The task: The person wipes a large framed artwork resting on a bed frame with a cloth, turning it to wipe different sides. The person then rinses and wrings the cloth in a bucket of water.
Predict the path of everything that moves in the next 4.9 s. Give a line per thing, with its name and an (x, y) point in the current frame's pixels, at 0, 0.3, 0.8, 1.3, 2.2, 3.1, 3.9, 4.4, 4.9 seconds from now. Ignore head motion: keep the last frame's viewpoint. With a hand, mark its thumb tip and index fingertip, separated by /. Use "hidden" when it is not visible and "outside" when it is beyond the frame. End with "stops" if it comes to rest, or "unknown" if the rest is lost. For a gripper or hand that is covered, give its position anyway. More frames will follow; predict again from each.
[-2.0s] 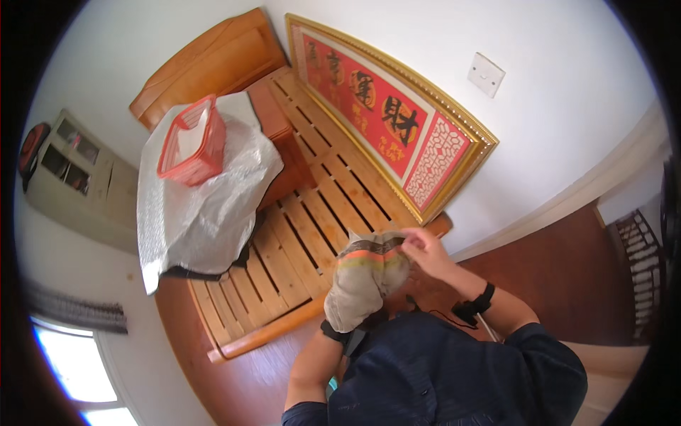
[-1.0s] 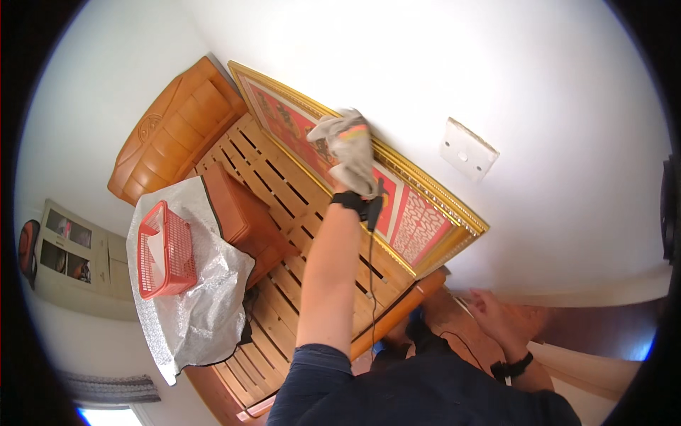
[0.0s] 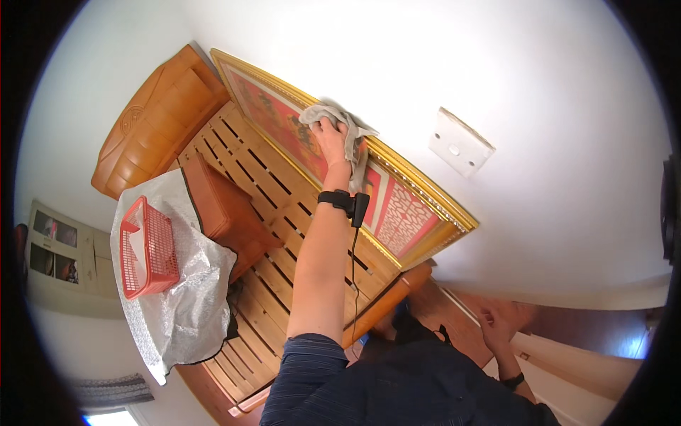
grey cloth with orange stripe: (343, 128) (420, 191) (405, 189) (423, 229) (388, 238) (338, 179) (410, 268) (427, 194) (401, 175)
left hand: (342, 124)/(332, 121) (437, 204)/(423, 185) (400, 179)/(389, 172) (435, 220)/(438, 218) (401, 246)/(395, 244) (338, 164)/(339, 164) (397, 262)/(406, 257) (441, 201)/(421, 190) (406, 181)/(382, 171)
right hand: (481, 313)/(483, 305) (467, 313)/(469, 306) (489, 330)/(490, 322) (485, 344)/(486, 336) (486, 353)/(488, 346) (480, 341)/(482, 334) (464, 339)/(465, 330) (471, 344)/(474, 335) (468, 364)/(470, 355)

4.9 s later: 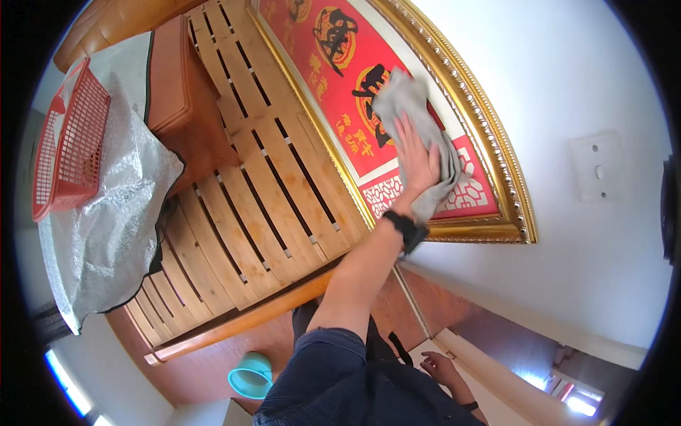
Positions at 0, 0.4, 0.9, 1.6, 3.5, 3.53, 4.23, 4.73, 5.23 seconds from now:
grey cloth with orange stripe: (417, 133) (387, 214) (397, 114) (350, 281) (214, 331) (215, 333) (215, 345) stops
gold-framed red calligraphy artwork: (367, 85) (367, 85) (367, 85) (367, 85) (306, 88) (305, 87) (325, 88) (295, 76) (276, 67)
left hand: (420, 142)/(394, 119) (387, 195)/(383, 190) (413, 139)/(386, 114) (343, 232)/(331, 224) (222, 334)/(209, 331) (222, 335)/(209, 332) (249, 307)/(240, 301) (416, 109)/(330, 63) (387, 94)/(334, 67)
right hand: (422, 361)/(424, 351) (425, 359)/(427, 351) (453, 314)/(457, 300) (469, 247)/(483, 227) (476, 220)/(481, 211) (472, 218)/(478, 209) (450, 219)/(459, 209) (417, 235)/(424, 231) (409, 252)/(416, 245)

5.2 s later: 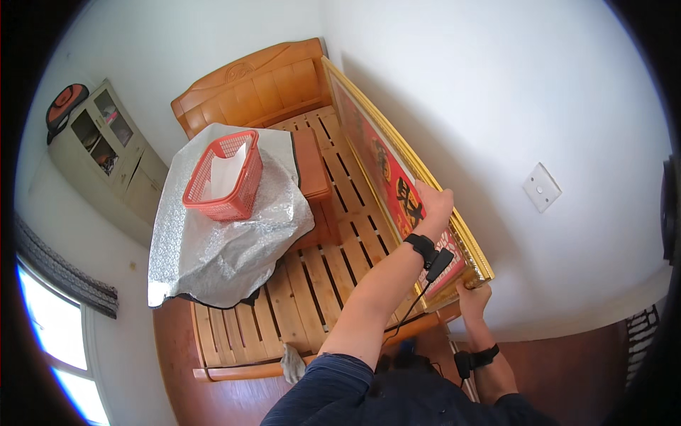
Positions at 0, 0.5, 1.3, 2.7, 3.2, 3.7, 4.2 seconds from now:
gold-framed red calligraphy artwork: (394, 176) (406, 196) (417, 239) (437, 264) (494, 310) (497, 316) (495, 298)
left hand: (444, 189)/(421, 177) (466, 210)/(440, 195) (454, 255)/(459, 197) (441, 230)/(447, 216) (526, 327)/(536, 311) (535, 343)/(549, 325) (527, 271)/(542, 255)
right hand: (459, 278)/(464, 275) (484, 306)/(494, 299) (492, 401)/(506, 394) (505, 383)/(519, 370) outside (552, 407)/(566, 387) (562, 395)/(574, 385)

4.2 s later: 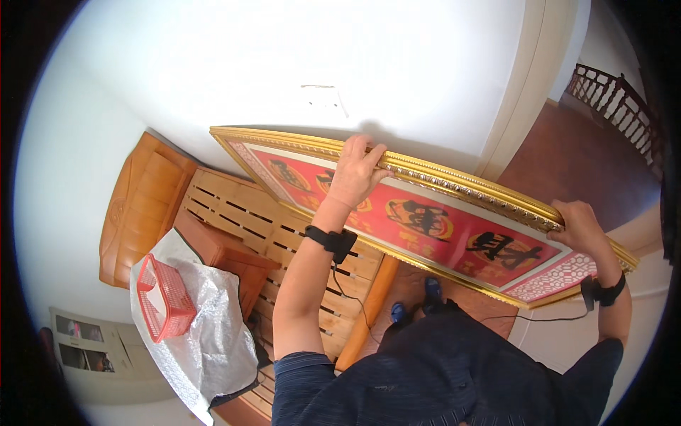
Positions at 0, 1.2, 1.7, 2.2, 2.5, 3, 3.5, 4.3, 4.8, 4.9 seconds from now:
grey cloth with orange stripe: (333, 379) (333, 379) (329, 371) (339, 355) (305, 303) (251, 201) (215, 140) (260, 139) (284, 144) (261, 142)
gold-framed red calligraphy artwork: (394, 211) (376, 211) (343, 250) (312, 236) (338, 217) (348, 198) (320, 178) (341, 187) (353, 185) (352, 188)
left hand: (390, 170)/(385, 146) (364, 334)/(351, 329) (339, 370)/(324, 378) (335, 355)/(327, 356) (299, 305)/(288, 303) (226, 207)/(227, 201) (202, 133)/(198, 137) (269, 135)/(263, 135) (281, 136)/(269, 136) (255, 133)/(246, 135)
right hand: (552, 234)/(557, 215) (545, 199)/(539, 165) (440, 238)/(427, 217) (406, 255)/(392, 240) (405, 187)/(388, 164) (417, 160)/(402, 146) (426, 166)/(415, 155) (428, 169)/(414, 157) (445, 174)/(433, 159) (465, 176)/(452, 163)

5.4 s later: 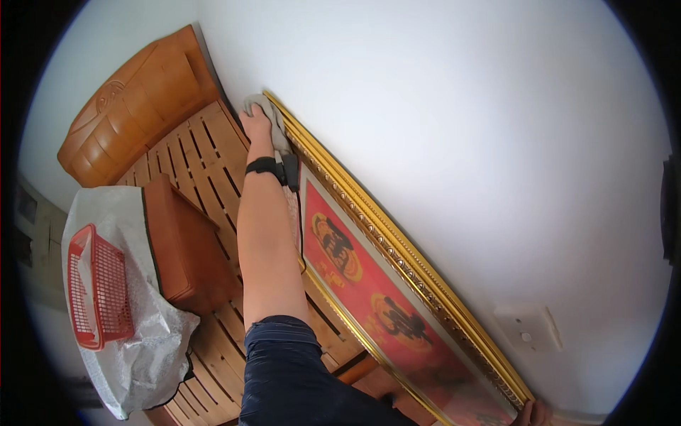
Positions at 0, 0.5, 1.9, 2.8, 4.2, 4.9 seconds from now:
grey cloth with orange stripe: (268, 119) (321, 170) (507, 376) outside outside (401, 286)
gold-framed red calligraphy artwork: (404, 319) (401, 318) (477, 410) (455, 366) (449, 362) (425, 314)
left hand: (253, 97)/(242, 104) (333, 183)/(312, 173) (509, 384)/(519, 377) outside outside (401, 278)/(381, 258)
right hand: (529, 406)/(532, 400) (531, 405)/(535, 396) outside outside outside unknown

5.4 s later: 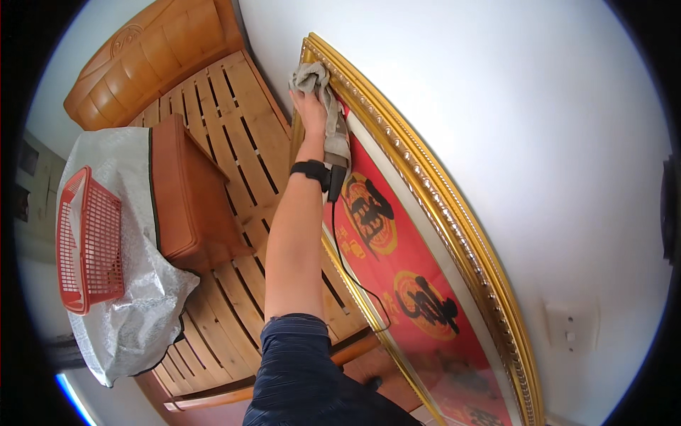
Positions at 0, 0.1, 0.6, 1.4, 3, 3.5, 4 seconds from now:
grey cloth with orange stripe: (321, 101) (316, 102) (331, 89) (290, 122) (271, 168) (301, 217) (333, 83)
gold-framed red calligraphy artwork: (426, 298) (422, 301) (425, 295) (424, 295) hidden (437, 288) (429, 276)
left hand: (314, 84)/(304, 71) (311, 94)/(305, 79) (333, 85)/(325, 70) (301, 121)/(301, 109) (274, 168)/(272, 165) (310, 219)/(305, 213) (355, 112)/(346, 87)

